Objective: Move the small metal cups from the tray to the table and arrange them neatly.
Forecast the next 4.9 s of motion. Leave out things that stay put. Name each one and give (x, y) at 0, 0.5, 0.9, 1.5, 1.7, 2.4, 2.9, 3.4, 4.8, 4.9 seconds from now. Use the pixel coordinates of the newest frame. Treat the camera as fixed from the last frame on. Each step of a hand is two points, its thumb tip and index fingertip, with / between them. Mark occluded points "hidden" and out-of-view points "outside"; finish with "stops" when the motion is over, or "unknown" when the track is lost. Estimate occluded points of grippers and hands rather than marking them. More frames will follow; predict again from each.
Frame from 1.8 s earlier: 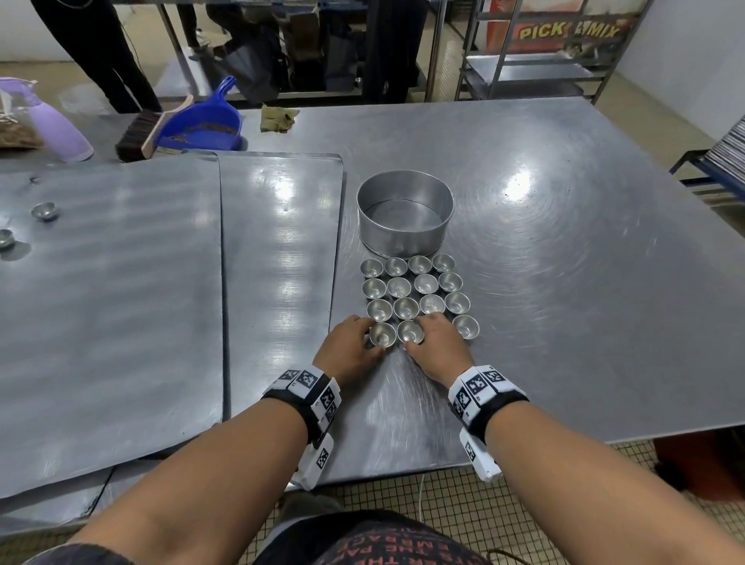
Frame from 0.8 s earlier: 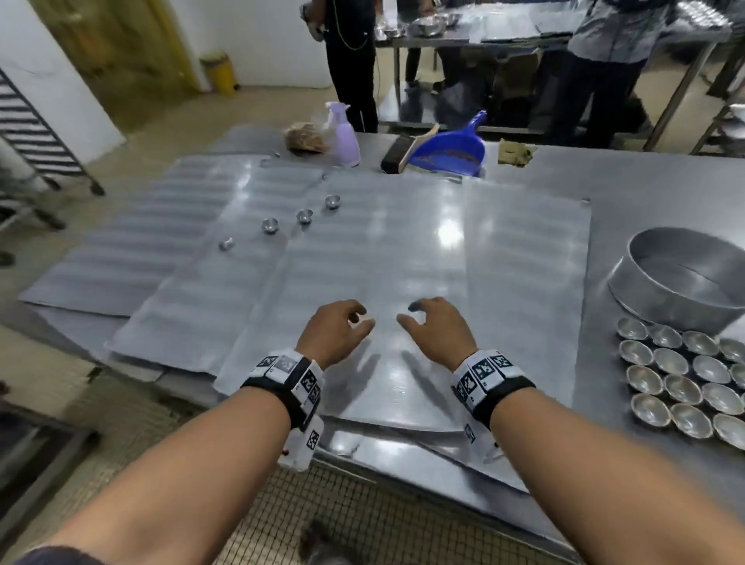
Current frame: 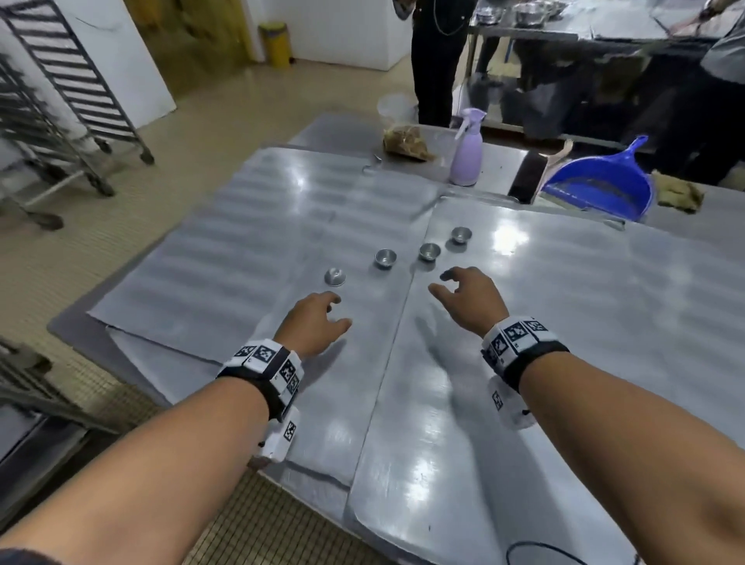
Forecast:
small metal cup: (334, 276) (337, 276) (345, 273) (339, 307) (353, 322) (493, 425) outside outside outside outside
small metal cup: (430, 252) (431, 251) (429, 258) (422, 295) (421, 323) (560, 449) outside outside outside outside
left hand: (350, 320)/(339, 300) (346, 282)/(339, 259) (355, 277)/(345, 264) (353, 316)/(340, 294) (368, 335)/(357, 314) (513, 453)/(504, 410) outside outside outside outside
right hand: (431, 284)/(442, 279) (422, 258)/(432, 244) (423, 262)/(430, 252) (418, 299)/(422, 284) (411, 332)/(420, 312) (539, 459)/(550, 422) outside outside outside outside

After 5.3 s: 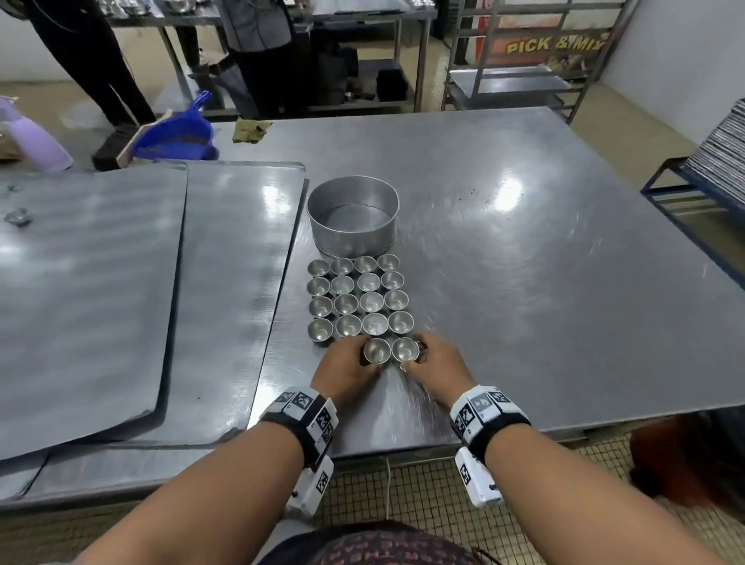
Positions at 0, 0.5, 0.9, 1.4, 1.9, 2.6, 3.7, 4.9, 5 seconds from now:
small metal cup: outside outside outside outside outside outside outside (145, 362) (191, 359)
small metal cup: (16, 217) (16, 217) (16, 217) (16, 217) (16, 217) (16, 217) (4, 229) (182, 354) (224, 354)
left hand: (386, 361)/(381, 356) (382, 358)/(381, 355) (383, 356)/(380, 352) (346, 349)/(338, 329) (80, 360)/(76, 355) outside outside (145, 375)/(149, 346) (193, 371)/(193, 342)
right hand: (401, 364)/(405, 343) (401, 361)/(404, 341) (401, 361)/(404, 341) (374, 326)/(380, 318) (112, 334)/(127, 324) outside outside/(9, 222) (166, 372)/(188, 337) (207, 371)/(229, 337)

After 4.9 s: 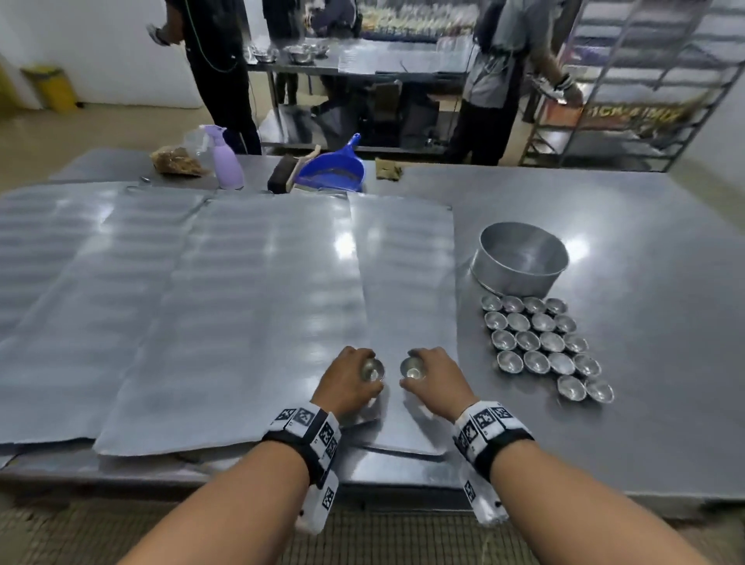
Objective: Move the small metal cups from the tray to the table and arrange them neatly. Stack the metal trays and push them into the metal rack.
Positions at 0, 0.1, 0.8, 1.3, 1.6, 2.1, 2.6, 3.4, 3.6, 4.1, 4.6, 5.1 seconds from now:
small metal cup: (372, 370) (412, 373) (516, 395) (519, 386) stops
small metal cup: (412, 368) (448, 373) (542, 401) (541, 390) (541, 389) (545, 388) stops
flat metal tray: (250, 303) (250, 303) (250, 303) (250, 303) (250, 303) (250, 303) (250, 303) (250, 303) (250, 303) (275, 305) (282, 309) (304, 306)
left hand: (382, 382)/(376, 356) (424, 385)/(415, 358) (532, 410)/(512, 383) (541, 394)/(520, 386) (535, 396)/(519, 384) (534, 393)/(520, 383) (534, 396)/(522, 381) (386, 365)/(364, 350) (303, 351)/(279, 336) (189, 335)/(158, 321) (197, 309)/(166, 316) (216, 302)/(185, 297)
right hand: (401, 382)/(409, 352) (437, 387)/(446, 358) (545, 414)/(543, 381) (545, 397)/(544, 374) (545, 397)/(543, 375) (549, 396)/(545, 380) (550, 397)/(545, 376) (430, 352)/(431, 341) (375, 336)/(382, 323) (334, 314)/(358, 298) (338, 297)/(360, 292) (365, 300)/(378, 296)

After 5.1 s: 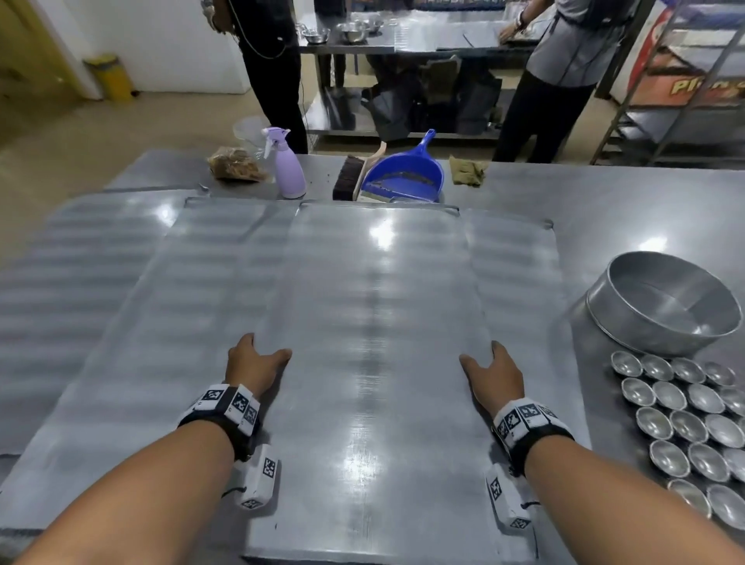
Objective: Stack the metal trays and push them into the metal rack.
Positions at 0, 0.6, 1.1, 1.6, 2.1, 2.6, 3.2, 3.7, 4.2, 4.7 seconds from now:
flat metal tray: (378, 344) (465, 335) (462, 330) (463, 331) (464, 331) (463, 335) (481, 358) (482, 384) (463, 356) (463, 352)
flat metal tray: (524, 320) (524, 320) (524, 320) (524, 320) (524, 320) (524, 320) (524, 320) (524, 320) (441, 537) (439, 545)
left hand: (289, 351)/(254, 339) (378, 319)/(355, 309) (367, 329)/(353, 315) (365, 331)/(350, 313) (366, 336)/(349, 317) (359, 377)/(337, 378) outside/(388, 513) (401, 542)/(380, 503) (350, 409)/(325, 420) (341, 397)/(335, 382)
right hand: (465, 356)/(479, 349) (553, 362)/(571, 360) (551, 369)/(573, 368) (557, 368)/(582, 361) (559, 367)/(584, 358) (580, 450)/(587, 444) outside/(498, 542) outside/(511, 556) (567, 464)/(593, 457) (562, 457)/(585, 451)

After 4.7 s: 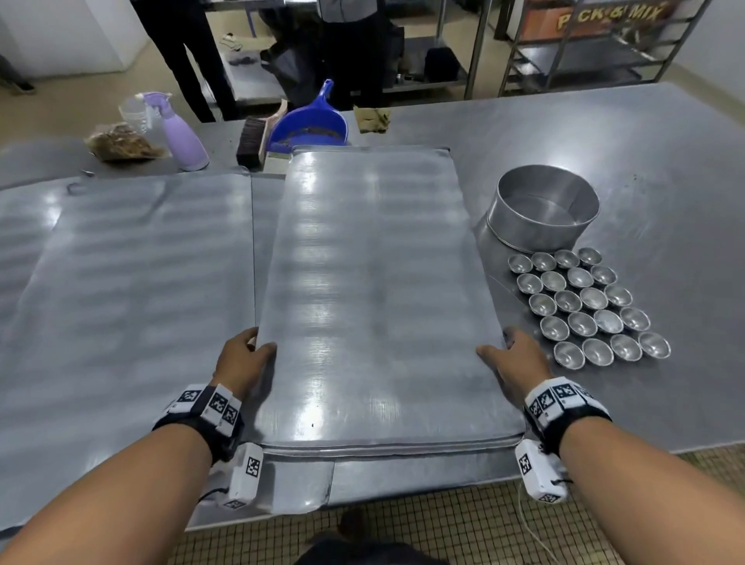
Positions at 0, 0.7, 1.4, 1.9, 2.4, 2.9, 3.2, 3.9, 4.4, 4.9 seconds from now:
flat metal tray: (378, 280) (381, 312) (377, 373) (366, 401) (391, 448) (406, 458) (223, 466) hidden hidden hidden
flat metal tray: (390, 452) (402, 497) outside outside outside outside outside outside outside outside
left hand: (272, 345)/(265, 334) (268, 395)/(272, 380) (273, 487)/(241, 467) (257, 520)/(235, 508) outside/(250, 564) outside outside unknown
right hand: (474, 349)/(495, 342) (490, 385)/(509, 359) (513, 437)/(530, 408) (519, 487)/(547, 467) (545, 515)/(546, 495) (573, 462)/(591, 485) (460, 413)/(467, 403) outside outside outside

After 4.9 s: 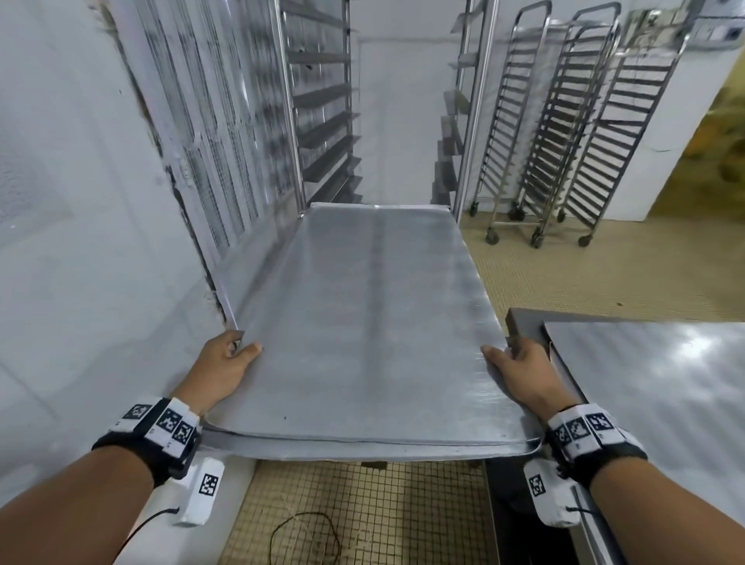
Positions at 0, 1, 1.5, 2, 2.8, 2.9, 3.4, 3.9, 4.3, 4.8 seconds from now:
flat metal tray: (378, 309) (366, 241) (378, 219) (378, 214) (368, 207) (367, 207) (364, 205) (368, 200) (378, 185) (387, 170)
flat metal tray: (375, 451) (351, 336) (369, 297) (368, 286) (359, 268) (360, 268) hidden hidden hidden hidden
left hand: (262, 342)/(258, 338) (293, 262)/(285, 262) (311, 236)/(301, 242) (311, 232)/(304, 236) (314, 269)/(306, 260) (314, 268)/(306, 260) (332, 265)/(330, 252) (351, 259)/(354, 255) (359, 233)/(361, 235) (368, 214)/(368, 214)
right hand: (484, 343)/(496, 351) (431, 274)/(446, 284) (437, 245)/(445, 251) (436, 236)/(449, 247) (401, 270)/(421, 270) (402, 271)/(422, 272) (383, 269)/(394, 259) (374, 261)/(382, 258) (382, 239)/(386, 237) (389, 214)/(391, 216)

